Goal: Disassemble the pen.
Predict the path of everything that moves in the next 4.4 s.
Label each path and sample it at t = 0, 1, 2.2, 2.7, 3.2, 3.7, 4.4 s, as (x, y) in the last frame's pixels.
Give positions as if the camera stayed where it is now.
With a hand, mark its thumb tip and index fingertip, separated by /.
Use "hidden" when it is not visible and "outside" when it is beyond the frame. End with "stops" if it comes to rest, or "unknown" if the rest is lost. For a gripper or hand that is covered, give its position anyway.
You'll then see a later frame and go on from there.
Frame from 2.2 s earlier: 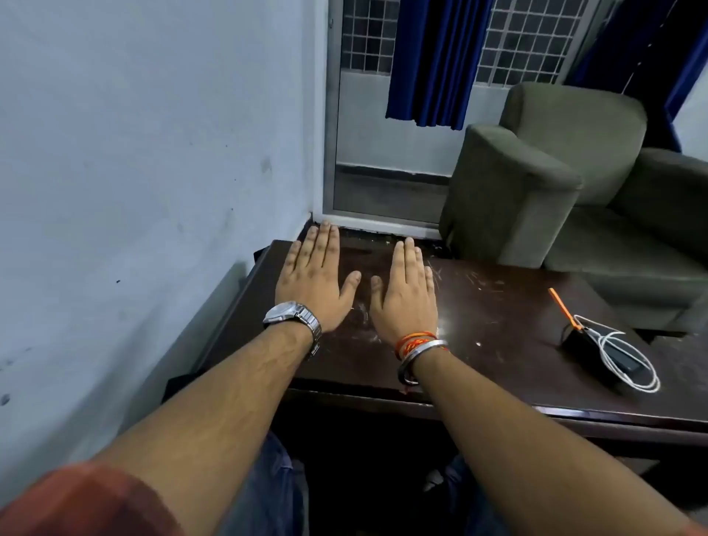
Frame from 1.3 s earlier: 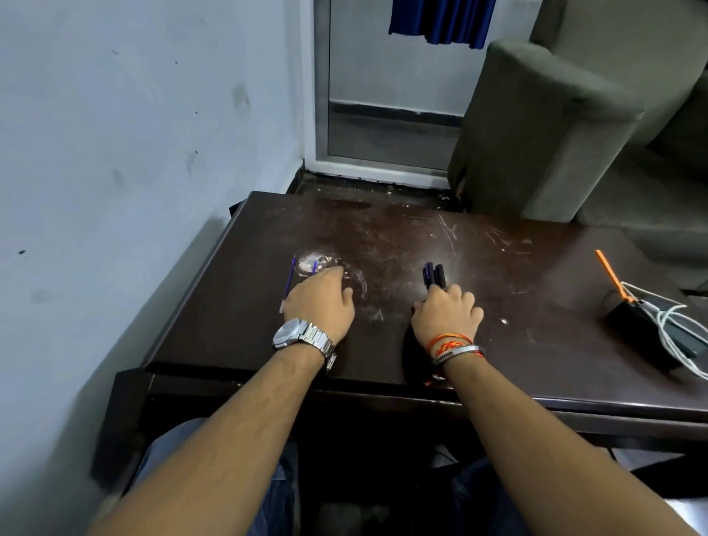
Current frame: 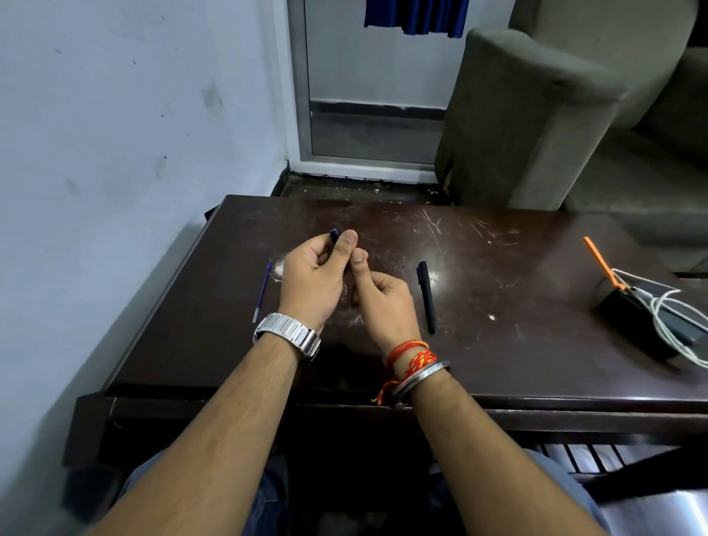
black pen with blue tip: (350, 269) (353, 287) (356, 285) (359, 283) (359, 288) (360, 302) (352, 277)
black and blue pen cap: (336, 240) hidden (319, 264) (324, 265) (329, 265) hidden hidden
pen grip section with blue cone: hidden (342, 245) (349, 241) (356, 239) (357, 233) (291, 205) (330, 247)
blue ink refill: hidden hidden hidden hidden hidden (361, 256) (373, 242)
left hand: (350, 231)/(358, 246) (341, 242)/(355, 238) (370, 258)/(357, 254) (368, 251)/(371, 244) (365, 253)/(371, 253) (308, 221)/(315, 216) (336, 257)/(338, 259)
right hand: (355, 247)/(350, 303) (347, 270)/(326, 286) (348, 272)/(333, 267) (350, 274)/(336, 283) (351, 273)/(339, 280) (348, 279)/(344, 290) (363, 257)/(356, 256)

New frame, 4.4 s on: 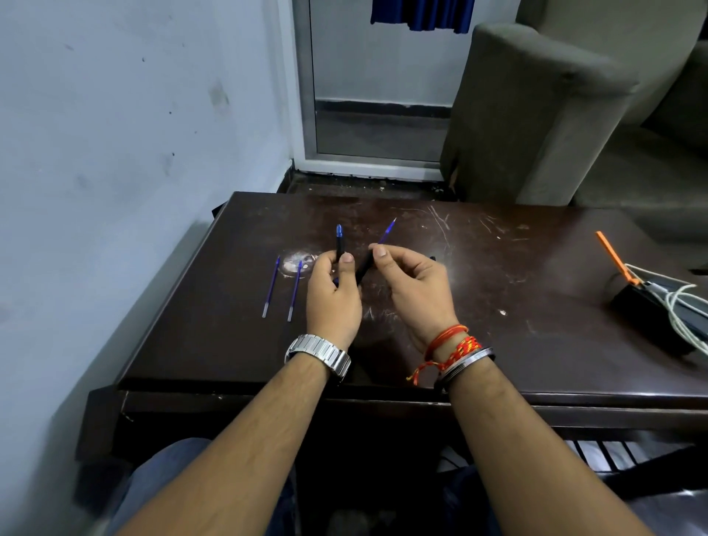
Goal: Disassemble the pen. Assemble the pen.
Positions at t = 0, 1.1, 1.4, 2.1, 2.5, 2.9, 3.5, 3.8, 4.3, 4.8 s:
black pen with blue tip: (363, 271) (337, 274) (343, 274) (344, 268) (304, 250) (297, 249) (317, 253) (328, 257) (336, 260) (337, 261)
pen grip section with blue cone: (340, 241) (311, 252) (317, 253) (319, 246) (271, 232) (266, 233) (290, 231) (304, 234) (311, 235) (314, 234)
blue ink refill: (385, 235) (405, 297) (404, 296) (398, 298) stops
blue ink refill: (294, 291) (294, 291) (294, 291) (294, 291) (302, 281) (311, 272) (323, 257) (347, 200) (343, 196) (311, 211)
left hand: (347, 251)/(348, 254) (318, 259)/(331, 273) (324, 259)/(337, 274) (325, 255)/(338, 268) (280, 239)/(292, 246) (274, 241)/(287, 246) (297, 242)/(312, 247) (309, 245)/(325, 247) (316, 248)/(332, 249) (320, 247)/(336, 248)
right hand: (374, 251)/(367, 250) (399, 280)/(403, 290) (398, 276)/(403, 287) (379, 266)/(381, 272) (295, 315)/(293, 304) (305, 308)/(317, 312) (362, 267)/(354, 283) (373, 218)/(373, 217) (367, 216)/(369, 211) (343, 234)/(341, 237)

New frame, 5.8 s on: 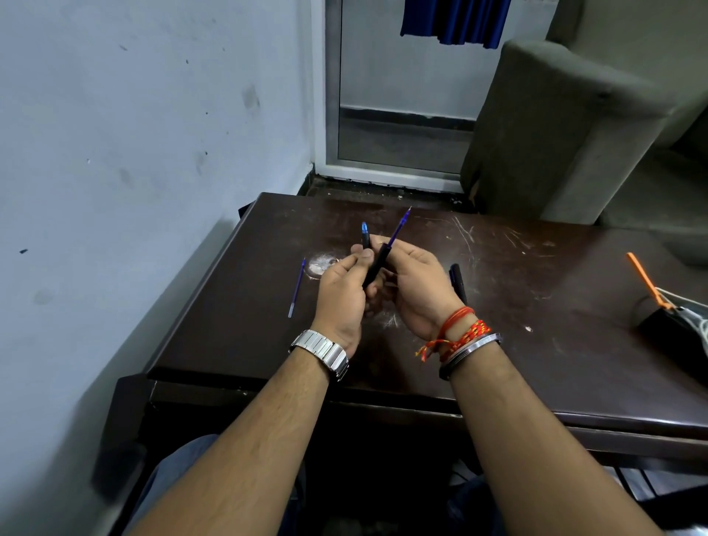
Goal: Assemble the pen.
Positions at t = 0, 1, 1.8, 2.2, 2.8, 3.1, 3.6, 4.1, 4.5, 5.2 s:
black pen with blue tip: (374, 271) (372, 270) (367, 266) (370, 264) (388, 275) stops
pen grip section with blue cone: (366, 236) (428, 192) (388, 220) (392, 222) (381, 230) (385, 226) (393, 230) stops
left hand: (371, 250)/(390, 261) (366, 245)/(380, 274) (361, 240)/(382, 268) (363, 240)/(386, 263) (391, 268)/(393, 262) (395, 268)/(389, 259) (395, 273)/(389, 263) (397, 272)/(387, 263) (393, 272)/(384, 264) (398, 271)/(386, 265)
right hand: (371, 244)/(355, 247) (423, 197)/(420, 188) (383, 226)/(380, 216) (389, 231)/(378, 222) (372, 240)/(375, 241) (383, 234)/(378, 229) (375, 246)/(396, 224) (382, 241)/(388, 225) (375, 243)/(391, 228) (386, 235)/(393, 225)

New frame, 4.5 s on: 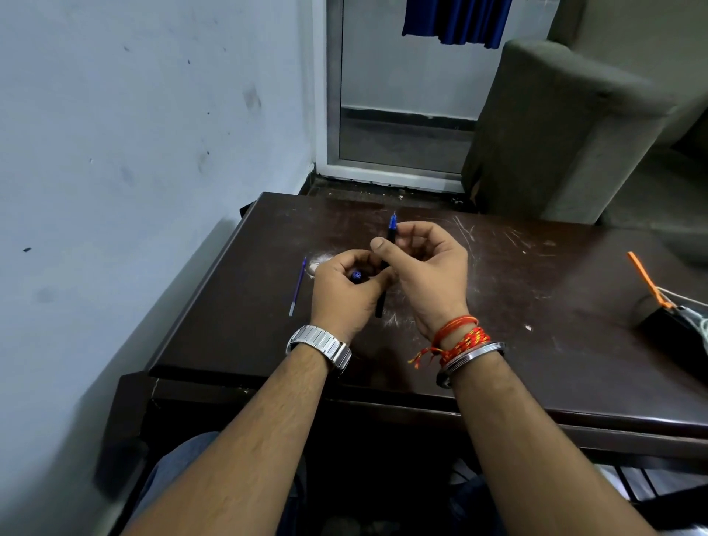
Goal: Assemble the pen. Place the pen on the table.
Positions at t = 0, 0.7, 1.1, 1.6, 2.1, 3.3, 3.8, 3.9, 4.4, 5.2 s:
black pen with blue tip: (385, 272) (389, 270) (394, 270) (389, 269) (414, 266) (405, 279) (415, 297) (412, 297) (396, 279) (339, 280)
black and blue pen cap: (356, 276) (354, 276) (366, 281) (361, 280) (359, 254) (363, 252) (395, 264) (396, 264) (391, 254) (334, 268)
left hand: (393, 271)/(384, 263) (399, 270)/(386, 264) (395, 269)/(403, 257) (392, 265)/(387, 256) (360, 256)/(368, 241) (377, 248)/(360, 227) (397, 283)/(394, 261) (397, 283)/(394, 261) (391, 289)/(392, 280) (339, 283)/(333, 283)
right hand: (375, 242)/(391, 227) (386, 234)/(393, 224) (394, 228)/(389, 222) (381, 236)/(383, 231) (393, 256)/(389, 242) (375, 267)/(362, 279) (393, 240)/(380, 292) (395, 240)/(381, 292) (383, 268)/(360, 285) (394, 281)/(396, 281)

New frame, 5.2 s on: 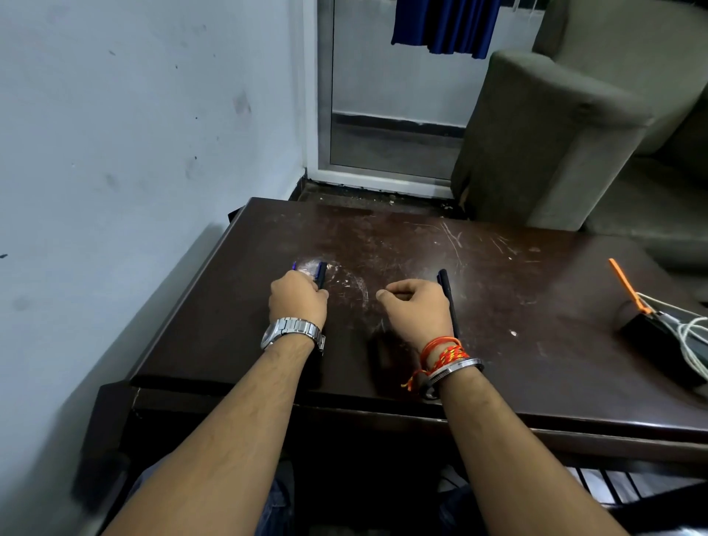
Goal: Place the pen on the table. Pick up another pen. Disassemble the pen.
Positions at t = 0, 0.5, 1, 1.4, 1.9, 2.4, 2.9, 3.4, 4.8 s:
black pen with blue tip: (320, 290) (323, 273) stops
black pen with blue tip: (449, 302) (448, 296) (431, 287) (365, 286) (353, 262) (367, 274) (354, 272) (355, 285) (358, 289)
black and blue pen cap: (444, 282) (444, 283) (428, 260) (362, 246) (356, 235) (386, 244) (401, 264) (378, 289) (383, 288)
left hand: (327, 289)/(321, 289) (317, 275)/(307, 277) (335, 274)/(323, 273) (369, 263)/(376, 264) (352, 251)/(367, 264) (379, 269)/(384, 248) (360, 257)/(375, 256) (345, 245)/(358, 236) (360, 258)/(364, 251)
right hand: (381, 287)/(383, 288) (445, 303)/(452, 300) (429, 289)/(427, 289) (362, 298)/(353, 291) (384, 280)/(373, 282) (370, 250)/(376, 238) (387, 267)/(383, 279) (350, 306)/(351, 291) (339, 306)/(350, 294)

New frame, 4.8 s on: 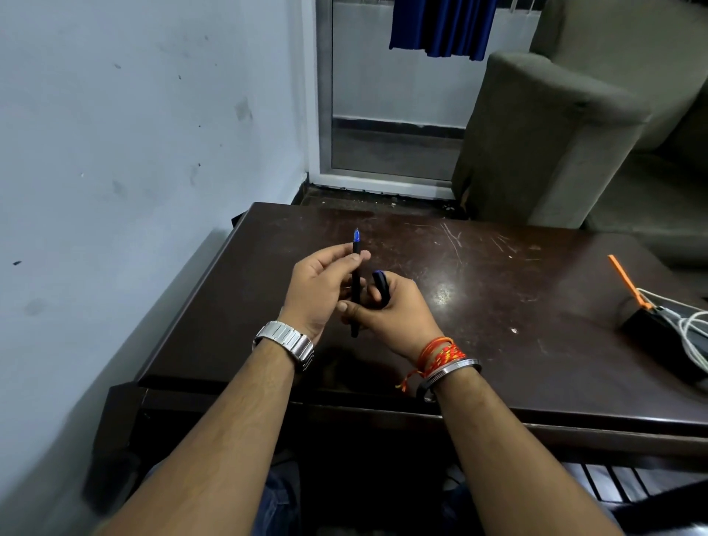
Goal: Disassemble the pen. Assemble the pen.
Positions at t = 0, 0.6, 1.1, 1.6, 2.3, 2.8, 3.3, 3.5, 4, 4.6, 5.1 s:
black pen with blue tip: (356, 287) (354, 287) (351, 289) (360, 299) (370, 307) (370, 317) (351, 314) (352, 315) (355, 317) (356, 310) hidden
black and blue pen cap: (381, 286) (380, 286) (378, 289) (386, 286) (412, 266) (458, 247) (451, 266) (443, 282) (445, 283) (407, 272) (406, 279)
pen grip section with blue cone: (356, 244) (351, 244) (347, 241) (324, 243) hidden hidden hidden hidden hidden hidden hidden
blue ink refill: hidden hidden hidden (359, 249) (365, 254) (402, 248) (429, 282) (427, 300) (431, 305) hidden hidden
left hand: (359, 258)/(362, 251) (365, 259)/(358, 252) (359, 251)/(344, 241) (324, 260)/(345, 253) (383, 288)/(384, 296) (394, 318)/(379, 325) (372, 292)/(352, 313) (373, 293)/(352, 315) (375, 295)/(357, 316) (374, 288)/(357, 313) (292, 301)/(289, 304)
right hand: (339, 306)/(350, 293) (337, 308)/(349, 298) (334, 312)/(358, 305) (344, 313)/(377, 301) (362, 266)/(369, 271) (409, 234)/(434, 254) (441, 276)/(439, 281) (439, 296)/(437, 299) (439, 298)/(438, 300) (394, 263)/(387, 285) (396, 275)/(393, 292)

